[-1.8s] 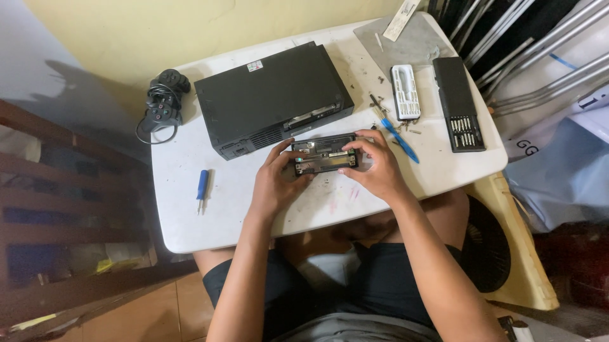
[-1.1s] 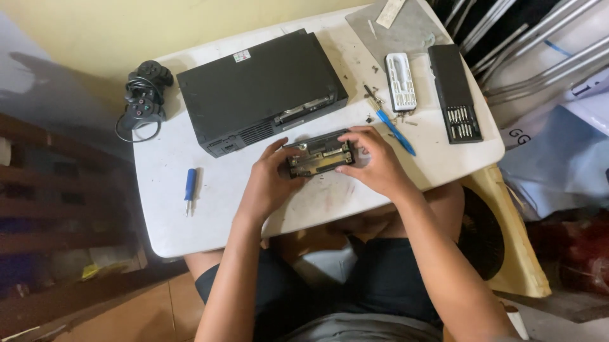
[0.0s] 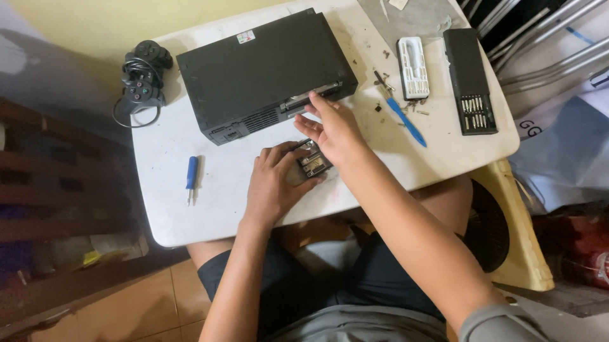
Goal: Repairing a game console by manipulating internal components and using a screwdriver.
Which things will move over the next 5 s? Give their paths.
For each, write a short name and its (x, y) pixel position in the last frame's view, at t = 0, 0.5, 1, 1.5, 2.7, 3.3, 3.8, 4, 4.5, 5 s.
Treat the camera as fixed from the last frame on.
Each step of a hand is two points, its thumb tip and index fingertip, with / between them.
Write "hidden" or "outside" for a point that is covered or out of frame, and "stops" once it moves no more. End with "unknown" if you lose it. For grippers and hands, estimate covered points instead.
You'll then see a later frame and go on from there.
black network adapter with yellow sticker: (313, 159) (315, 157) (319, 154) (329, 147) (330, 134) (332, 137) (336, 145) (335, 145) (333, 141) (324, 110)
left hand: (318, 183)/(308, 152) (318, 180)/(308, 154) (320, 181)/(309, 153) (318, 183)/(300, 147) (309, 171)/(285, 133) (299, 164)/(291, 141) (287, 165)/(294, 149) (291, 168)/(297, 156) (293, 161)/(291, 145) (292, 127)/(285, 114)
right hand: (311, 91)/(316, 101) (315, 91)/(318, 100) (315, 90)/(319, 95) (342, 152)/(359, 121) (367, 138)/(365, 128) (377, 139)/(367, 130) (379, 139)/(372, 138) (379, 137)/(371, 134) (368, 138)/(369, 125) (351, 115)/(356, 96)

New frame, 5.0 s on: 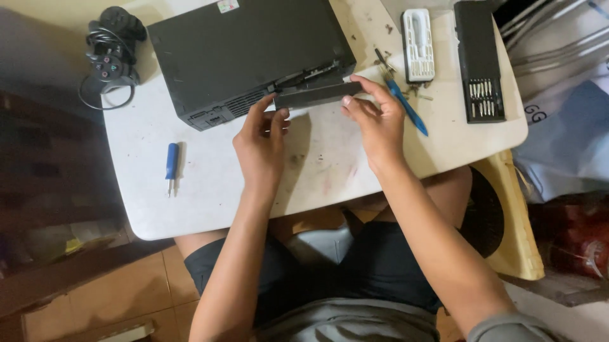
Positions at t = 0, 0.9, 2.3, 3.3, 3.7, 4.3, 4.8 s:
black network adapter with yellow sticker: (318, 94) (311, 82) (312, 78) (310, 78) (314, 93) stops
left hand: (281, 113)/(273, 98) (283, 102)/(269, 96) (299, 86)/(270, 58) (294, 85)/(273, 68) (295, 100)/(274, 77) stops
right hand: (347, 101)/(354, 79) (343, 79)/(351, 56) (343, 69)/(347, 54) (321, 87)/(338, 46) (324, 105)/(344, 65) (327, 104)/(332, 46) (316, 97)/(329, 55)

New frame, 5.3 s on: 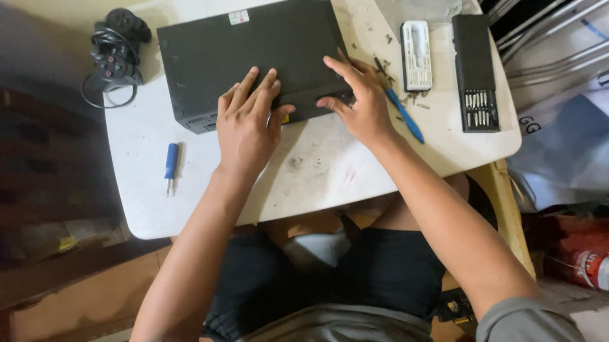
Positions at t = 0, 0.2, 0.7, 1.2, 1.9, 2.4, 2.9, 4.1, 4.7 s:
black network adapter with yellow sticker: (310, 103) (309, 104) (311, 102) (311, 102) (331, 121) (353, 96) (367, 91) (466, 182) (466, 182)
black game console: (253, 63) (252, 64) (252, 62) (255, 59) (270, 86) (279, 104) (269, 89) (300, 110) (292, 126)
left hand: (291, 101)/(277, 87) (291, 103)/(278, 91) (291, 107)/(277, 93) (212, 79)/(186, 61) (201, 106)/(186, 91) (240, 166)/(206, 87) (223, 137)/(205, 72) (265, 140)/(251, 79) (272, 154)/(254, 108)
right hand: (316, 102)/(327, 61) (316, 104)/(329, 65) (309, 115)/(328, 65) (307, 113)/(327, 59) (329, 131)/(353, 79) (356, 105)/(381, 54) (365, 103)/(409, 61) (376, 155)/(412, 46) (385, 165)/(385, 89)

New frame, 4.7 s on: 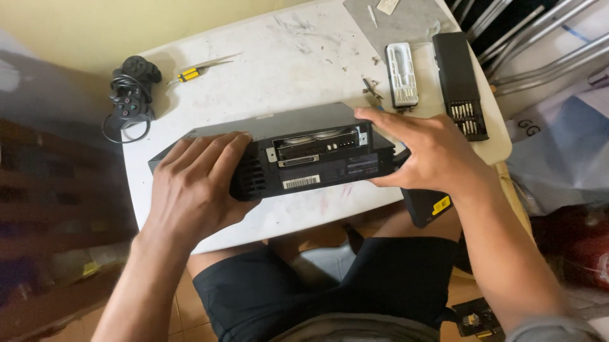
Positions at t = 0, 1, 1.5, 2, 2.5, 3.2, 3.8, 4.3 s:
black game console: (281, 152) (288, 178) (286, 177) (286, 176) (286, 178) (271, 147) (265, 133) (263, 126)
left hand: (263, 178)/(246, 140) (296, 223)/(275, 178) (287, 219)/(278, 172) (290, 221)/(278, 171) (286, 221)/(279, 177) (262, 190)/(272, 162) (244, 187)/(268, 147) (244, 181)/(270, 138)
right hand: (372, 180)/(361, 114) (370, 212)/(401, 189) (373, 210)/(407, 181) (375, 209)/(398, 181) (373, 208)/(395, 186) (351, 201)/(352, 188) (343, 186)/(340, 174) (344, 176)/(341, 161)

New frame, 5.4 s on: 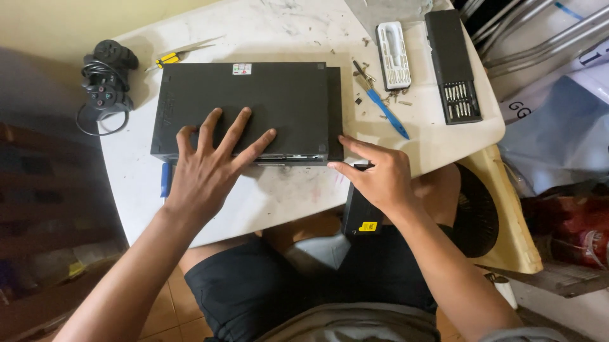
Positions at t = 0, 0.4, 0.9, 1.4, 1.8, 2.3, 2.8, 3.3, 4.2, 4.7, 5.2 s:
black network adapter with yellow sticker: (363, 202) (363, 202) (366, 188) (358, 167) (365, 167) (375, 148) (375, 148) (375, 148) (366, 158) (372, 146) (378, 134)
small yellow and black screwdriver: (168, 59) (168, 59) (168, 59) (168, 59) (168, 59) (168, 59) hidden hidden (167, 43) (304, 119) (336, 132)
left hand: (225, 171)/(270, 133) (216, 157)/(272, 131) (344, 217)/(338, 202) (302, 199)/(302, 185) (170, 179)/(149, 163) (183, 159)/(164, 121) (170, 69)/(172, 60) (178, 47)/(181, 47) (166, 45)/(162, 44) (311, 130)/(303, 104) (337, 146)/(337, 127)
right hand: (335, 162)/(338, 137) (335, 160)/(342, 138) (362, 134)/(367, 155) (355, 132)/(369, 121) (356, 141)/(364, 130) (313, 165)/(336, 112) (300, 165)/(313, 117) (315, 169)/(321, 122) (323, 198)/(354, 130) (343, 185)/(349, 138) (341, 162)/(344, 151)

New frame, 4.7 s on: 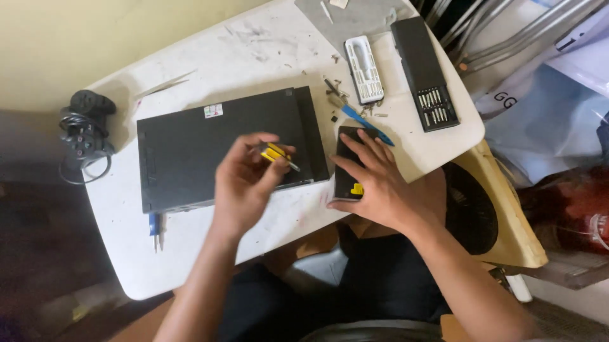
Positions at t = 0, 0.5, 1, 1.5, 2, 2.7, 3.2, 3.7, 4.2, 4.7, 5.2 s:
black network adapter with yellow sticker: (354, 164) (358, 153) (358, 154) (358, 155) (358, 154) (358, 151) (359, 145) stops
small yellow and black screwdriver: (276, 155) (311, 164) (324, 161) (325, 162) (324, 164) (323, 174) hidden hidden hidden hidden hidden
left hand: (287, 162)/(276, 137) (314, 173)/(312, 155) (321, 162)/(321, 148) (318, 166)/(320, 155) (320, 165)/(321, 151) (322, 176)/(323, 161) (322, 182)/(327, 189) (334, 175)/(327, 186) (329, 178)/(318, 171) (329, 182)/(319, 178) (333, 179)/(324, 177)
right hand: (330, 206)/(329, 160) (326, 183)/(326, 174) (327, 182)/(329, 170) (327, 179)/(327, 175) (326, 177)/(326, 176) (324, 179)/(328, 179) (332, 171)/(339, 183) (334, 169)/(344, 190) (330, 170)/(338, 188) (330, 171)/(337, 187) (337, 168)/(341, 188)

